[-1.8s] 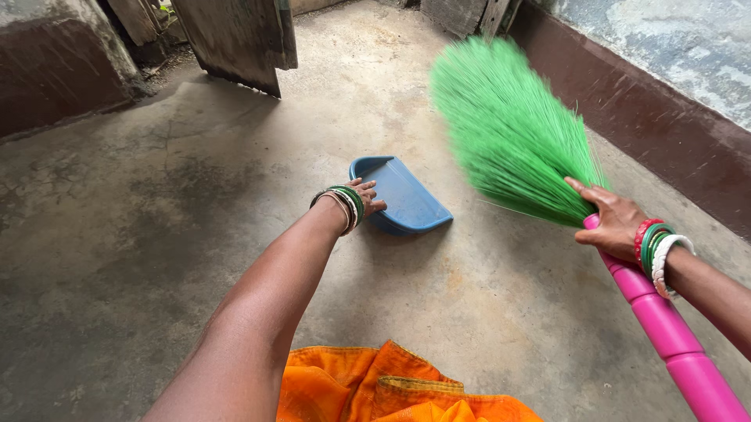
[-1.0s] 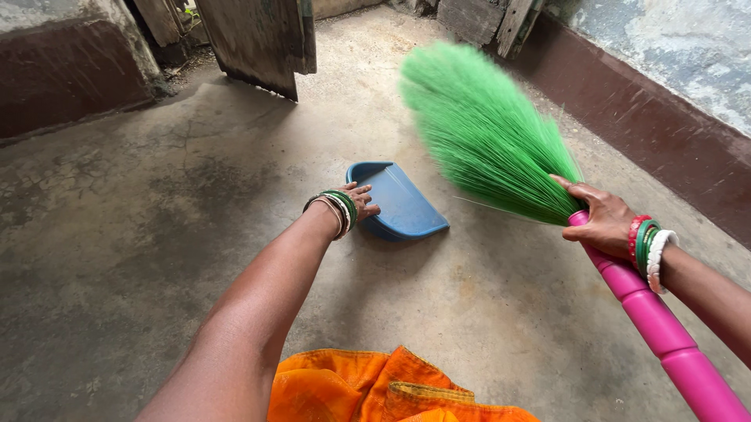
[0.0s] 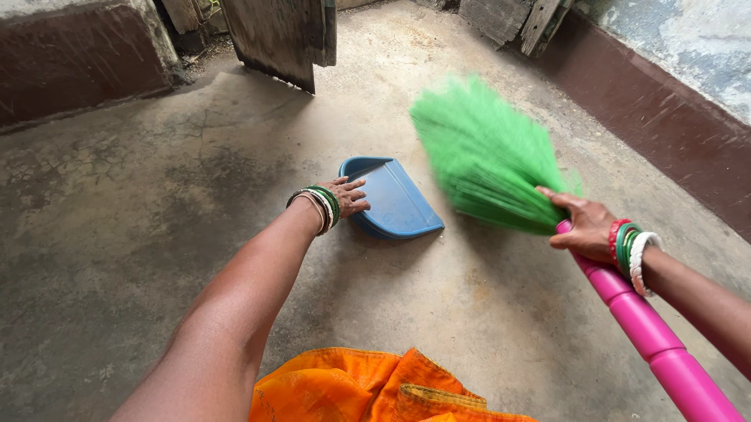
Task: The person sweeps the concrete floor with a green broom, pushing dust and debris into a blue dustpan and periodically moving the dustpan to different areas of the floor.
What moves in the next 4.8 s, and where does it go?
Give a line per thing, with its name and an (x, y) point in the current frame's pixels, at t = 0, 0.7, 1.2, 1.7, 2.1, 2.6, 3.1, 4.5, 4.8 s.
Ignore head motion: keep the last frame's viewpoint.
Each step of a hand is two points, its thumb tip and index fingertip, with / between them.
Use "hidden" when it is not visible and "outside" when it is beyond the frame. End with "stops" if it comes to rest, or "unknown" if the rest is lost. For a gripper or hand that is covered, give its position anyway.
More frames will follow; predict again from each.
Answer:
green broom with pink handle: (528, 193) (545, 184) (523, 223) (550, 218) (503, 228) (548, 219) (519, 213) (511, 238) (495, 215)
blue plastic dustpan: (388, 199) (391, 199) (389, 205) (387, 206) (371, 206) (384, 207) (377, 207) (382, 215) (362, 210)
left hand: (346, 212)/(370, 208) (343, 218)/(364, 213) (351, 228)/(370, 222) (361, 227)/(369, 226) (353, 226)/(360, 225) (349, 230)/(372, 222) (367, 230)/(385, 220) (347, 231)/(368, 219) (338, 211)/(343, 203)
right hand: (552, 241)/(541, 188) (574, 235)/(559, 173) (557, 266)/(542, 212) (575, 262)/(562, 207) (542, 272)/(517, 215) (579, 264)/(559, 207) (563, 263)/(545, 200) (551, 284)/(525, 225) (536, 258)/(520, 205)

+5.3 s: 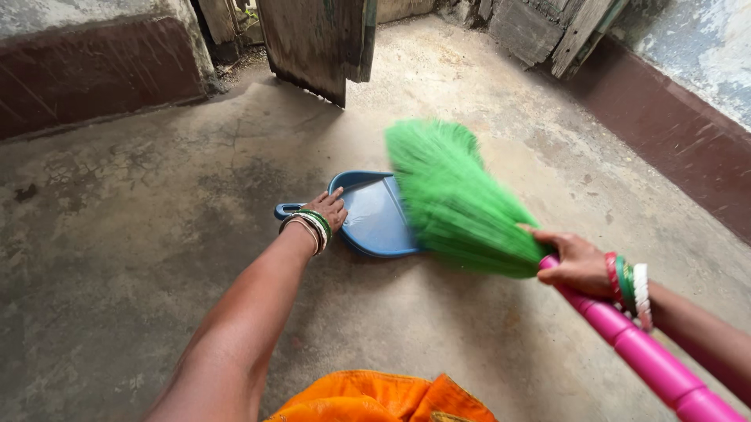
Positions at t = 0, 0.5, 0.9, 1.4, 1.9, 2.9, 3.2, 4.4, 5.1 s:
green broom with pink handle: (507, 234) (500, 217) (470, 243) (501, 213) (453, 216) (435, 178) (414, 216) (396, 163) (396, 175)
blue plastic dustpan: (371, 215) (368, 214) (349, 212) (342, 203) (324, 204) (306, 184) (287, 188) (258, 187) (254, 195)
left hand: (339, 220)/(344, 211) (334, 218)/(339, 209) (330, 216)/(333, 207) (310, 208)/(315, 198) (295, 210)/(302, 200) (270, 194)/(276, 183) (271, 193)/(276, 185) (224, 196)/(224, 188) (216, 204)/(216, 199)
right hand: (539, 275)/(517, 227) (536, 269)/(525, 210) (502, 287)/(481, 233) (535, 258)/(515, 199) (494, 256)/(477, 202) (467, 224)/(448, 168) (457, 255)/(429, 206) (427, 207)/(402, 145) (430, 221)/(418, 163)

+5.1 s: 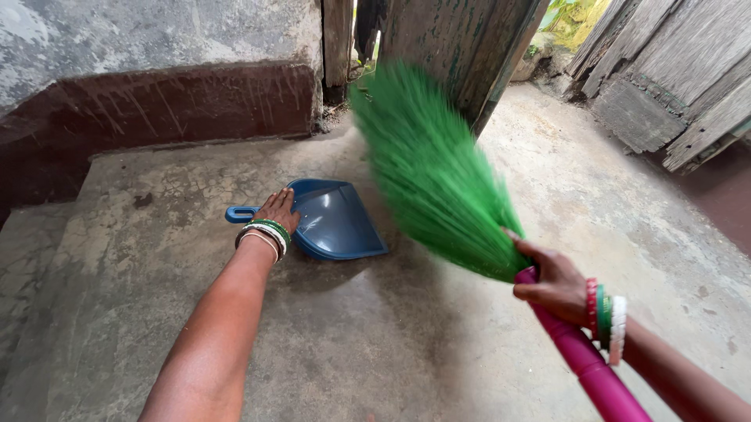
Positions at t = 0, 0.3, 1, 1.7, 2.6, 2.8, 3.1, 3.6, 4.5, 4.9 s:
green broom with pink handle: (481, 234) (449, 280) (458, 282) (460, 289) (417, 290) (396, 291) (429, 240) (381, 299) (398, 267) (397, 264)
blue plastic dustpan: (329, 219) (312, 223) (316, 228) (301, 228) (260, 229) (229, 234) (245, 234) (228, 236) (221, 246) (228, 243)
left hand: (295, 220)/(293, 215) (291, 218)/(288, 204) (284, 239)/(288, 237) (272, 240)/(271, 242) (221, 236)/(220, 243) (208, 241)/(205, 244) (202, 239)/(199, 240) (207, 239)/(201, 236) (184, 256)/(182, 258) (178, 256)/(182, 259)
right hand: (511, 290)/(505, 227) (492, 331)/(474, 275) (500, 333)/(474, 273) (494, 339)/(472, 277) (462, 341)/(441, 283) (455, 340)/(432, 280) (479, 301)/(464, 233) (441, 348)/(410, 293) (461, 311)/(435, 254) (427, 305)/(409, 255)

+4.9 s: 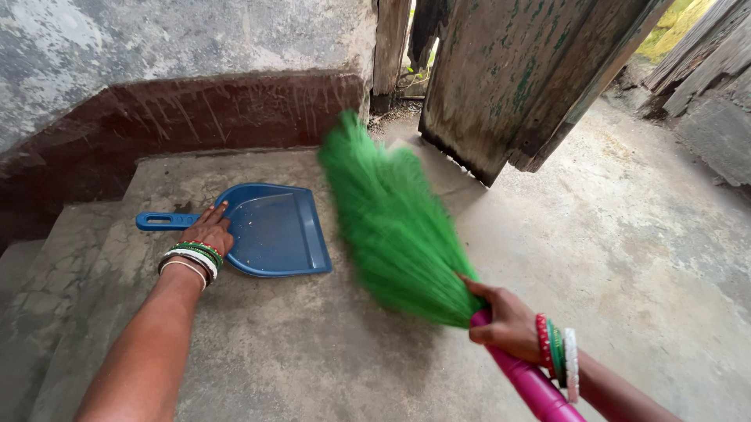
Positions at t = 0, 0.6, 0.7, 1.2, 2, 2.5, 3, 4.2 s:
green broom with pink handle: (440, 281) (430, 265) (427, 278) (437, 271) (471, 265) (438, 269) (436, 274) (503, 259)
blue plastic dustpan: (268, 230) (276, 248) (277, 253) (274, 247) (307, 248) (284, 244) (299, 224) (340, 219)
left hand: (220, 238)/(222, 240) (232, 269)/(238, 266) (234, 274)/(248, 268) (212, 250)/(246, 228) (238, 252)/(270, 239) (233, 238)/(261, 224) (245, 227)/(270, 216) (282, 214)/(301, 206)
right hand: (469, 331)/(453, 272) (475, 323)/(451, 254) (466, 338)/(438, 269) (494, 335)/(454, 258) (503, 328)/(487, 255) (496, 336)/(463, 256) (466, 331)/(446, 259) (537, 327)/(522, 247)

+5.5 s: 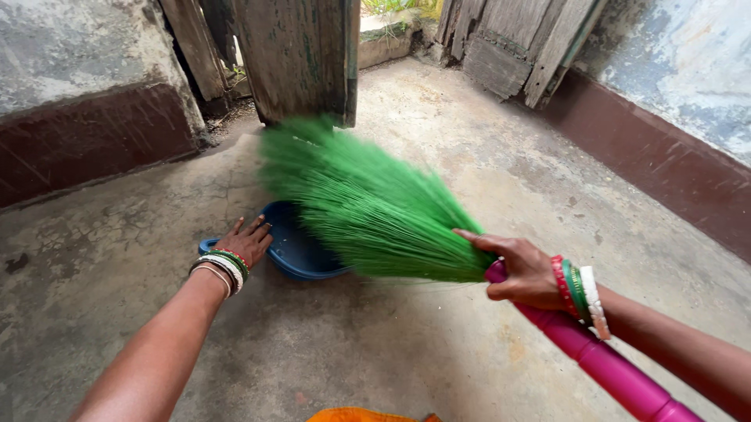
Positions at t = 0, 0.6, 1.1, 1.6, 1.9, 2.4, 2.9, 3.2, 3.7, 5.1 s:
green broom with pink handle: (440, 244) (466, 238) (483, 263) (542, 232) (526, 260) (585, 256) (635, 258) (620, 290) (662, 283) outside
blue plastic dustpan: (296, 244) (323, 236) (364, 239) (411, 244) (404, 233) (458, 249) (478, 257) (481, 254) (499, 268) (563, 296)
left hand: (262, 248)/(268, 238) (297, 240)/(300, 231) (341, 245)/(346, 236) (370, 248)/(376, 239) (391, 237)/(395, 229) (424, 251)/(429, 242) (441, 258)/(445, 249) (446, 257)/(451, 248) (461, 268)/(468, 258) (528, 289)/(537, 279)
right hand: (490, 287)/(450, 226) (509, 279)/(479, 219) (520, 298)/(491, 244) (562, 285)/(552, 222) (563, 303)/(535, 247) (614, 307)/(601, 252) (669, 316)/(656, 250) (651, 334)/(637, 283) (702, 358)/(690, 290) outside

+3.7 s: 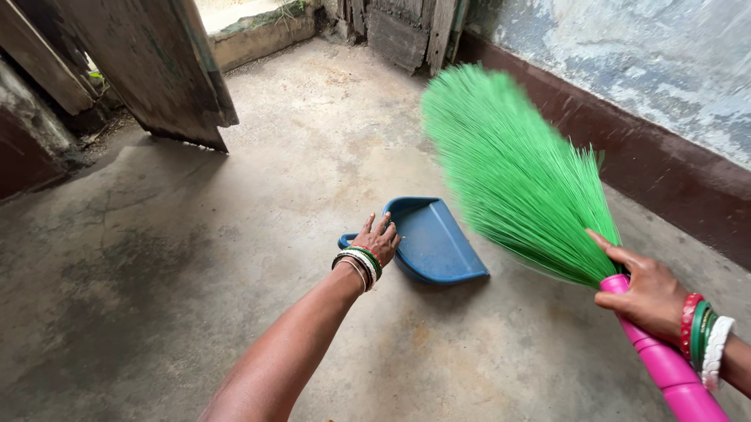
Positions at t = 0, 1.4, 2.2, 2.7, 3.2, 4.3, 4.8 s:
green broom with pink handle: (569, 234) (652, 297) (635, 286) (610, 323) (612, 310) stops
blue plastic dustpan: (428, 241) (494, 259) (510, 272) (511, 271) stops
left hand: (391, 247)/(399, 235) (459, 258)/(469, 246) (476, 258)/(486, 253) (474, 262)/(491, 254) (470, 263)/(493, 253) (475, 262)/(490, 256) (463, 267)/(491, 268)
right hand: (605, 302)/(594, 238) (693, 378)/(689, 304) (645, 365)/(650, 289) (619, 403)/(614, 338) (624, 412)/(609, 349) (634, 402)/(608, 337) (634, 397)/(609, 330)

